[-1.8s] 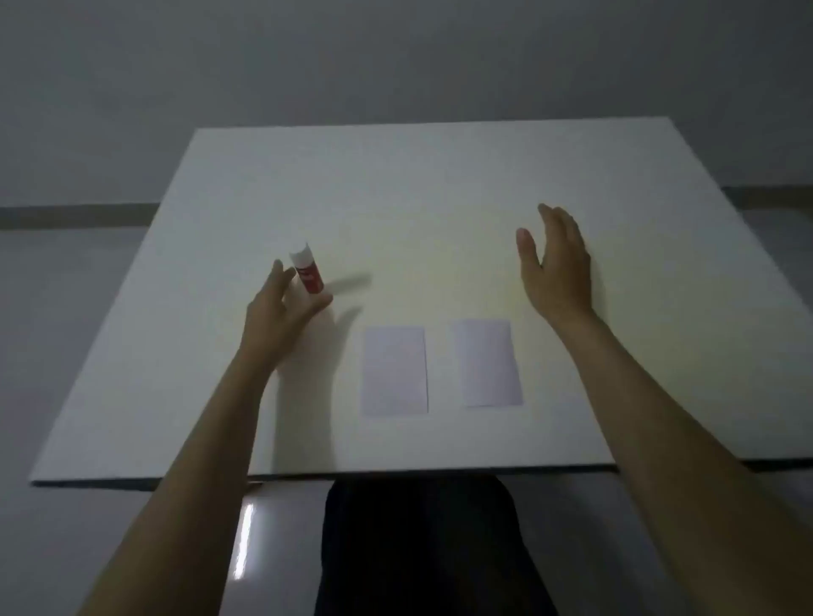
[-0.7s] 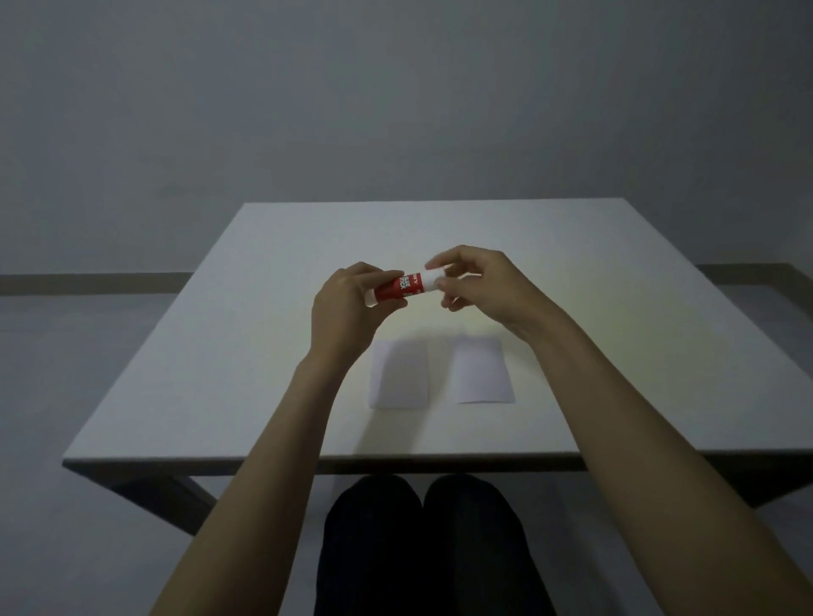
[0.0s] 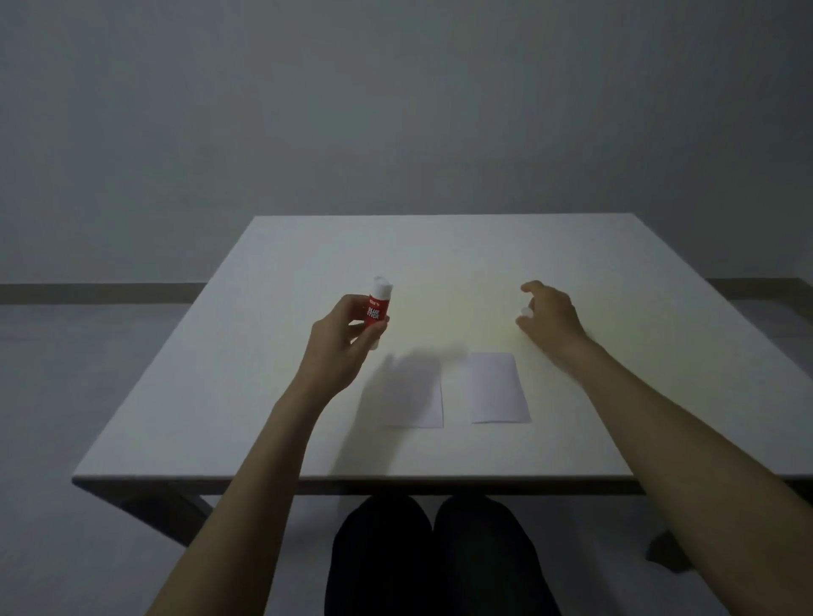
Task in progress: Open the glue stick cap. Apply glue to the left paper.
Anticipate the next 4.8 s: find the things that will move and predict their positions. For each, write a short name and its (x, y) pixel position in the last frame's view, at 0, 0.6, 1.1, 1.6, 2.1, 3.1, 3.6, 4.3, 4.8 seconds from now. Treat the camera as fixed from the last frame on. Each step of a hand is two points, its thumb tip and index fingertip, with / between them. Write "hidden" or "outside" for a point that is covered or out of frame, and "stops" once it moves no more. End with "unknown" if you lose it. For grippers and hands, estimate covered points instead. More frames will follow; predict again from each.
red and white glue stick: (377, 309) (400, 281) (408, 284) (428, 297) (425, 302) (412, 355) (410, 377) (453, 371) (465, 344)
left hand: (380, 323)/(376, 309) (413, 271)/(400, 276) (417, 279)/(406, 271) (437, 294)/(427, 278) (426, 310)/(437, 289) (397, 412)/(371, 327) (396, 412)/(388, 343) (393, 411)/(383, 341) (389, 400)/(380, 327)
right hand: (523, 314)/(525, 292) (429, 293)/(418, 289) (438, 291)/(421, 298) (446, 296)/(442, 329) (435, 302)/(416, 340) (401, 354)/(404, 351) (403, 379)/(405, 372) (455, 366)/(448, 361) (482, 336)/(475, 331)

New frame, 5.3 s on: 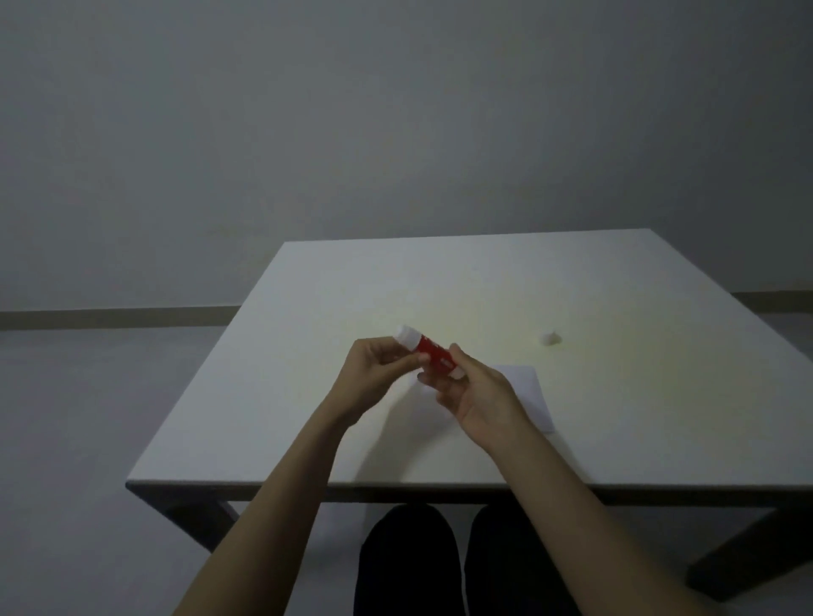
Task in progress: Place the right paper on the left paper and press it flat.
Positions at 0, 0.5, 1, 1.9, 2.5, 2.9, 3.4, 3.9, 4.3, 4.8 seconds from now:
red and white glue stick: (432, 352) (392, 328) stops
white paper sheet: (429, 403) (439, 391) (424, 441) (521, 371) (518, 389) (517, 392) (517, 398) (478, 402) (470, 404) (470, 404)
left hand: (426, 356)/(432, 345) (395, 328)/(393, 330) (402, 343)/(382, 320) (487, 383)/(470, 372) (491, 399)/(473, 382) (490, 401)/(472, 380) (491, 401)/(497, 353) (463, 415)/(466, 373) (464, 424)/(456, 365) (469, 428)/(456, 365)
right hand: (446, 349)/(431, 354) (397, 467)/(422, 422) (427, 474)/(430, 487) (549, 389)/(550, 398) (544, 404)/(550, 415) (548, 406)/(553, 419) (547, 414)/(536, 367) (500, 420)/(489, 376) (458, 421)/(451, 384) (473, 402)/(465, 365)

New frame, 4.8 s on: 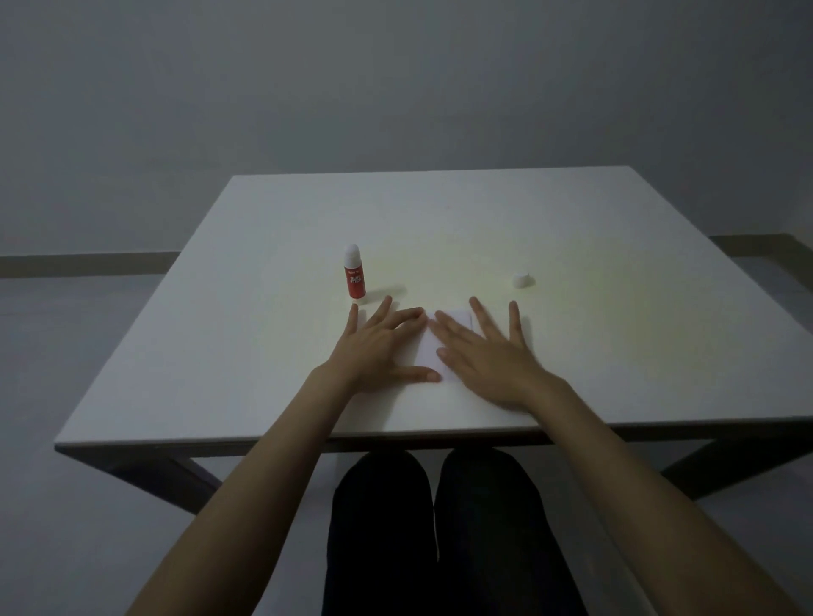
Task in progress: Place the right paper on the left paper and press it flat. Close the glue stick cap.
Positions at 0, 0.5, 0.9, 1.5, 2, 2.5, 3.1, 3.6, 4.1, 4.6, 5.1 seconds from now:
red and white glue stick: (354, 276) (354, 276) (354, 276) (354, 276) (352, 272) (403, 280) (416, 284) (423, 286) (394, 287) (400, 295) (404, 294)
small white glue cap: (521, 279) (521, 279) (521, 279) (521, 279) (521, 279) (521, 279) (521, 279) (521, 279) (490, 278) (447, 277) (436, 252)
left hand: (438, 373)/(425, 309) (437, 370)/(424, 307) (437, 372)/(423, 307) (435, 363)/(423, 307) (366, 273)/(349, 264) (401, 270)/(410, 265) (425, 274)/(417, 276) (434, 276)/(421, 281) (410, 295)/(399, 281) (420, 299)/(408, 278) (425, 298)/(410, 275)
right hand: (442, 347)/(434, 309) (441, 341)/(446, 301) (448, 341)/(455, 300) (444, 357)/(449, 308) (463, 333)/(470, 303) (429, 294)/(413, 311) (432, 310)/(439, 306) (434, 317)/(449, 311) (519, 283)/(513, 262) (445, 283)/(434, 261) (428, 253)/(441, 242)

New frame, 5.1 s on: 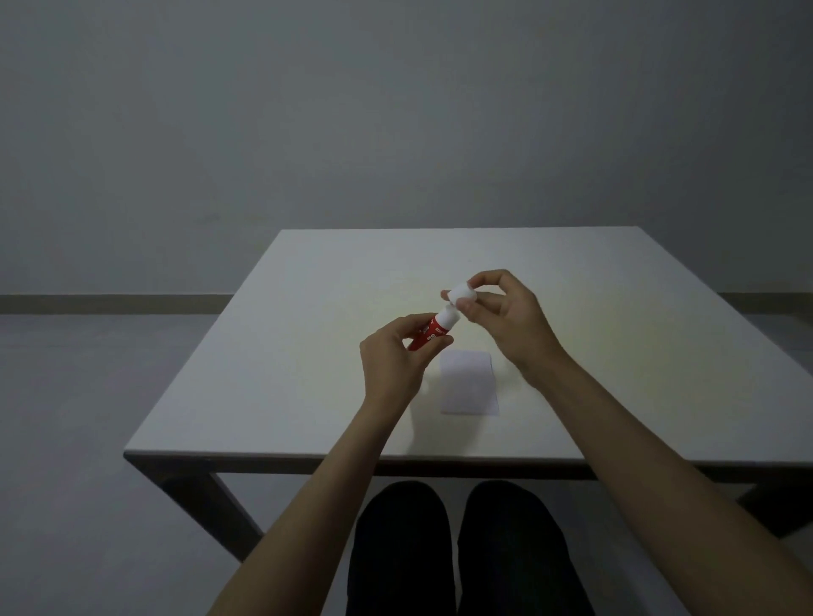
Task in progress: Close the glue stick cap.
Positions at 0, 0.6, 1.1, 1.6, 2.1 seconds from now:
red and white glue stick: (432, 330) (433, 336) (425, 339) (432, 339) (399, 312)
small white glue cap: (461, 295) (452, 317) (450, 333) (456, 330) (397, 291)
left hand: (450, 335)/(437, 315) (452, 343)/(443, 326) (444, 347)/(429, 331) (449, 345)/(430, 328) (417, 313)/(393, 307)
right hand: (454, 296)/(465, 287) (446, 322)/(457, 309) (449, 326)/(458, 331) (450, 331)/(453, 319) (497, 313)/(496, 322)

